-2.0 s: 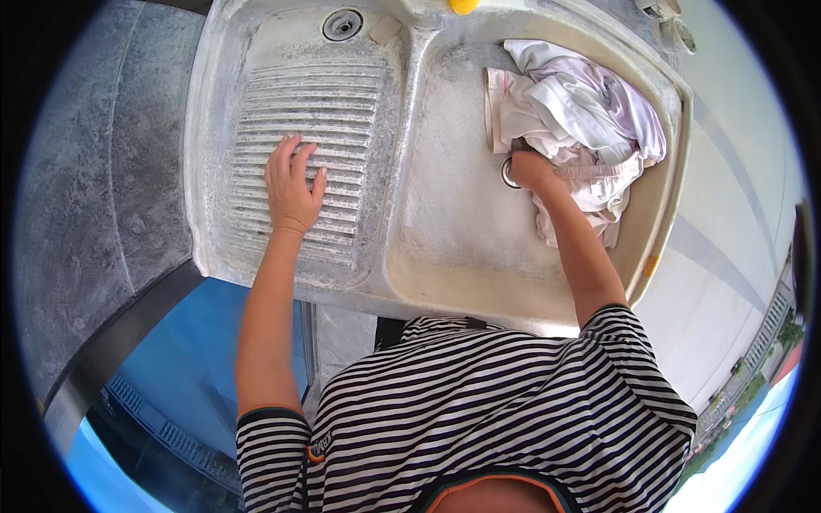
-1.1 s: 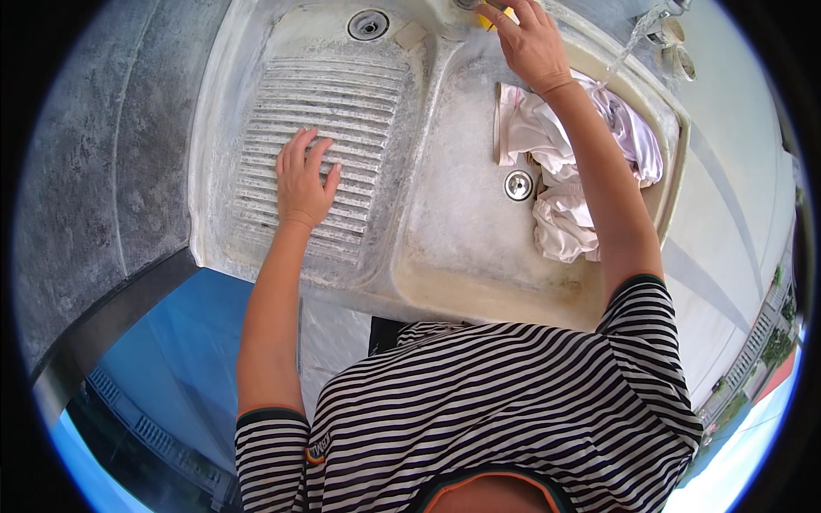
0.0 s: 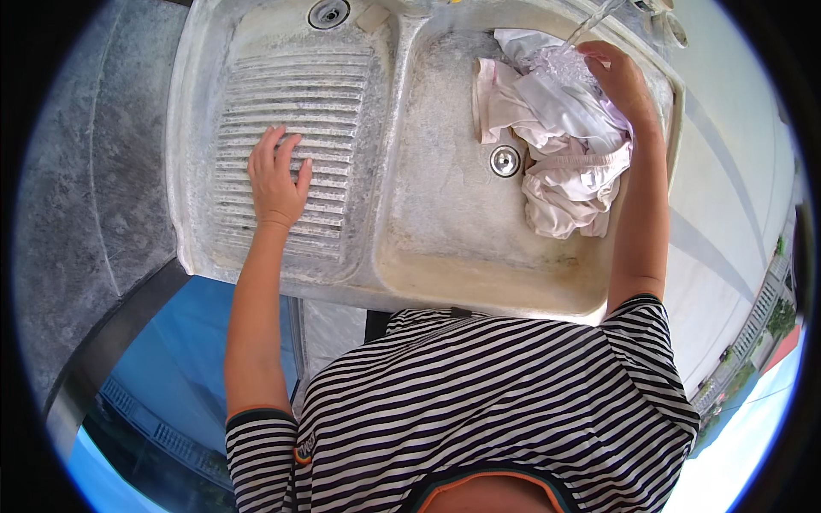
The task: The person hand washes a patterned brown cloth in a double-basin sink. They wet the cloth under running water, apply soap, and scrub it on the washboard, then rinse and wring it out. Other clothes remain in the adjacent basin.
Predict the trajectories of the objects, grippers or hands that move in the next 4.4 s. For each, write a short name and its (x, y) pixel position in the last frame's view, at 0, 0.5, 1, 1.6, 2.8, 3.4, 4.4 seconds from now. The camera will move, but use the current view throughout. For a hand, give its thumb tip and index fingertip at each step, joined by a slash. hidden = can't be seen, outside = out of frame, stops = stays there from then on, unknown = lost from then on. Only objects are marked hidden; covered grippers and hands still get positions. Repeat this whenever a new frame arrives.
white shirt with logo: (564, 92) (524, 97) (498, 86) (624, 93) (600, 133) stops
lavender garment: (616, 113) (480, 107) (445, 125) (445, 125) (503, 90) (496, 96) (496, 96)
pale pink shorts: (564, 182) (564, 182) (564, 182) (564, 182) (564, 182) (516, 183) (347, 258)
right hand: (583, 64)/(586, 41) (478, 161)/(465, 135) (537, 66)/(557, 44) (659, 49)/(671, 51) (519, 51)/(522, 33) (573, 224)/(578, 213) (452, 213)/(462, 160)

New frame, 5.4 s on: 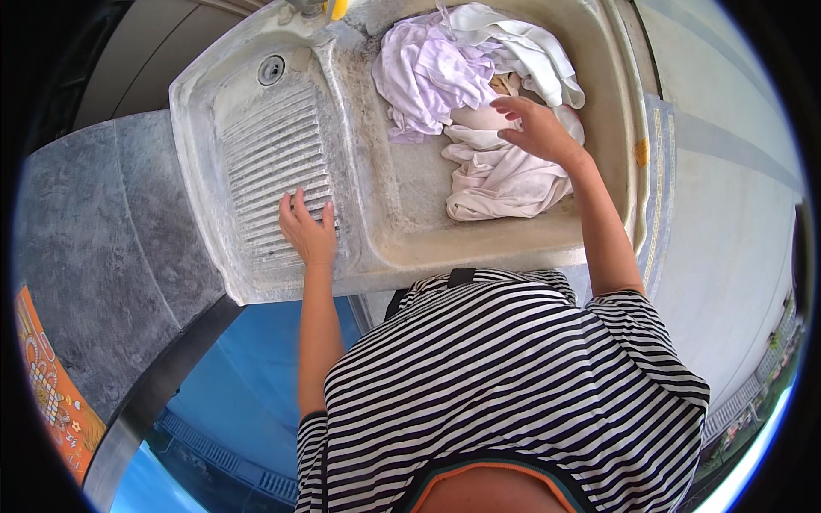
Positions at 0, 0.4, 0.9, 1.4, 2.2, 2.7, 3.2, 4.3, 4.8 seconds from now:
white shirt with logo: (529, 51) (529, 51) (502, 60) (440, 85) (429, 111) (429, 111) (429, 111) (437, 130) (555, 79)
lavender garment: (430, 74) (422, 74) (398, 70) stops
pink scrub brush: hidden hidden hidden hidden (530, 67) (416, 27) (355, 48) (214, 113) (214, 113)
left hand: (327, 205)/(300, 189) (327, 208)/(303, 193) (327, 208)/(302, 193) (326, 208)/(302, 193) (328, 208)/(305, 194) (332, 208)/(307, 194) (337, 204)/(309, 191) (340, 205)/(321, 191) (328, 205)/(313, 191)
right hand: (501, 135)/(493, 104) (411, 136)/(413, 122) (521, 52)/(532, 34) (387, 159)/(380, 148) (526, 58)/(551, 49) (418, 23)/outside (373, 41)/(358, 11) (479, 130)/(492, 121) outside

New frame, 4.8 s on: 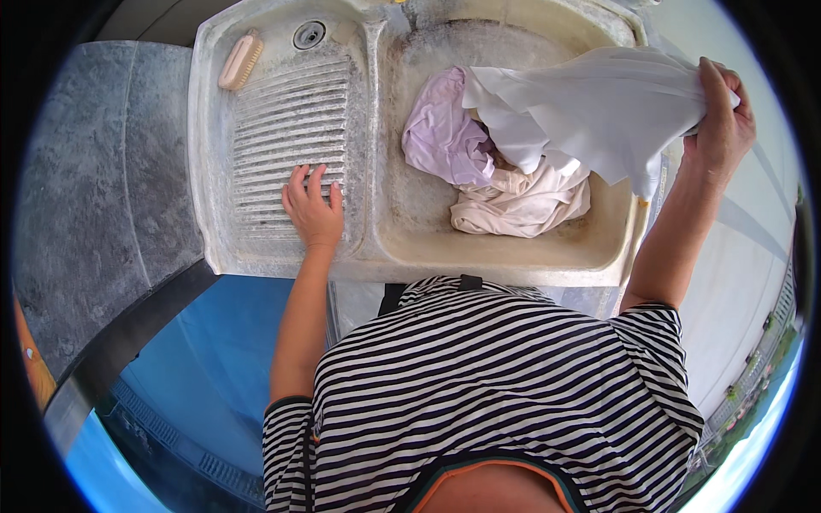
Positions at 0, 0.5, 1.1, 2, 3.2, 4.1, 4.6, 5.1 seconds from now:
white shirt with logo: (597, 113) (614, 83) (561, 115) stops
lavender garment: (443, 128) (443, 128) (483, 86) (603, 38) (501, 37) stops
patterned brown cloth: (514, 134) (514, 134) (514, 134) (514, 134) (514, 134) (514, 134) (490, 100) (494, 90)
beige bra: (470, 110) (470, 110) (470, 110) (470, 110) (616, 23) (448, 67) stops
right hand: (706, 58)/(705, 69) (692, 21)/(704, 16) (499, 51)/(508, 45) outside unknown

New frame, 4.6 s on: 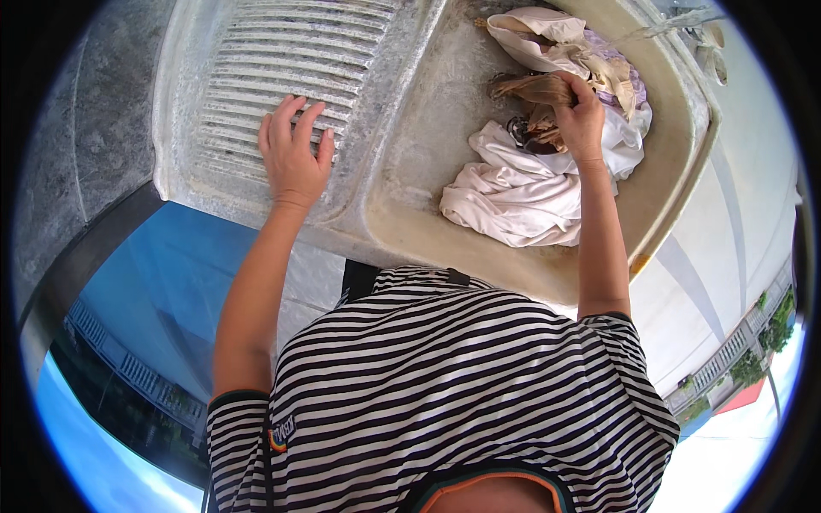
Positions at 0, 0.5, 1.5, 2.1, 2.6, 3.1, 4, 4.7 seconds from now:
patterned brown cloth: (541, 100) (559, 100) (598, 103) (719, 263) (543, 134) (653, 160) (673, 143) (636, 122)
left hand: (328, 130)/(322, 106) (330, 128)/(322, 104) (328, 126)/(322, 102) (514, 117)/(517, 96) (498, 97)/(493, 112) (500, 121)/(492, 81) (495, 46)/(475, 20) outside/(531, 2)

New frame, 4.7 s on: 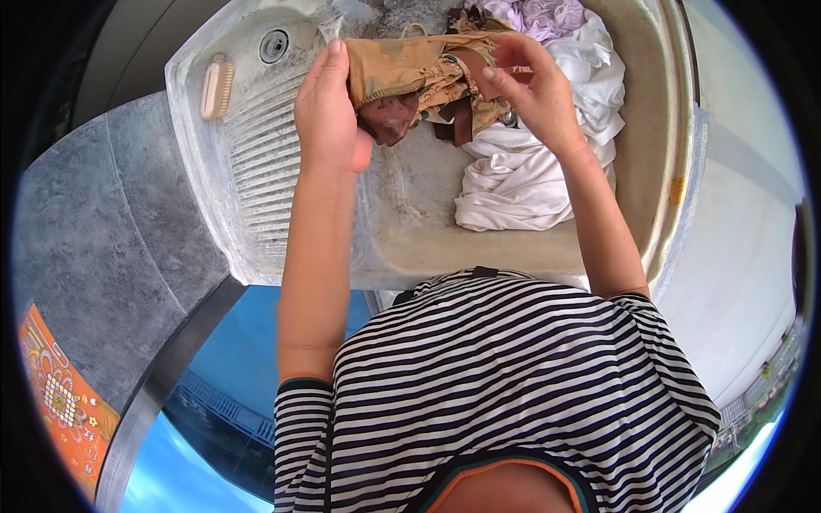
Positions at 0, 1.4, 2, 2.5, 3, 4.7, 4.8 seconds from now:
patterned brown cloth: (423, 83) (448, 119) (501, 59) (480, 92) (483, 91) (320, 118) (322, 115)
left hand: (329, 41)/(357, 36) (467, 278)/(505, 152) (495, 138)/(455, 51) (417, 136)/(414, 129) (454, 109)/(461, 81) (166, 231)/(215, 121) (174, 238)/(229, 128)
right hand: (490, 61)/(500, 34) (466, 58)/(454, 44) (449, 5)/outside (504, 73)/(491, 58) (504, 27)/(490, 17) (436, 76)/(431, 69) (438, 74)/(433, 68)

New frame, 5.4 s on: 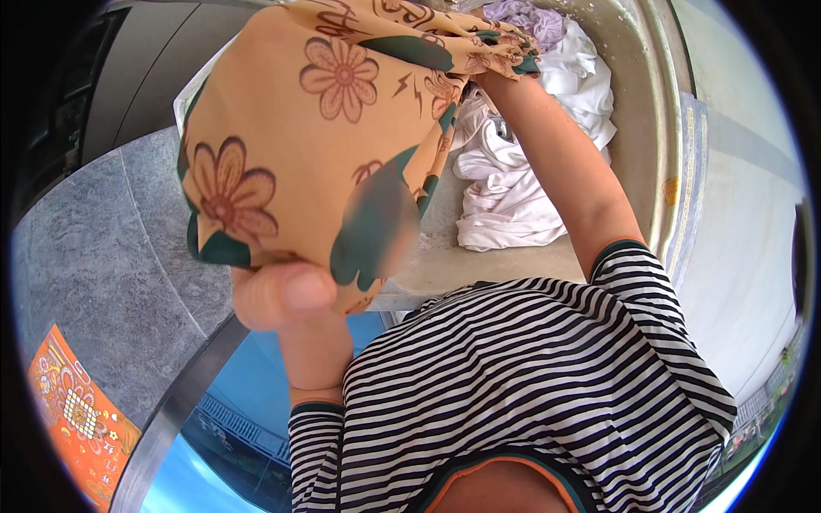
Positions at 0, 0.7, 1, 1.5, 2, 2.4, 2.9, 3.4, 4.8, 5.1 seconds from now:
patterned brown cloth: (327, 141) (430, 87) (446, 106) (446, 106) (446, 106) (446, 106) (446, 106) (446, 106) (442, 131) (408, 132)
left hand: (264, 211)/(272, 127) (459, 104)/(427, 72) (406, 114)/(394, 88) (459, 5)/(466, 13) (463, 47)/(463, 44) (499, 6)/(504, 14) (411, 10)/(419, 12) (576, 124)/(598, 104) (435, 150)/(415, 128) (359, 125)/(395, 117)
right hand: (435, 104)/(432, 99) outside (464, 30)/(461, 16) (312, 181)/(323, 158) (280, 259)/(293, 230) (328, 201)/(314, 176) (423, 46)/(425, 44) (421, 42)/(423, 37) (459, 104)/(455, 78) (368, 162)/(381, 155)

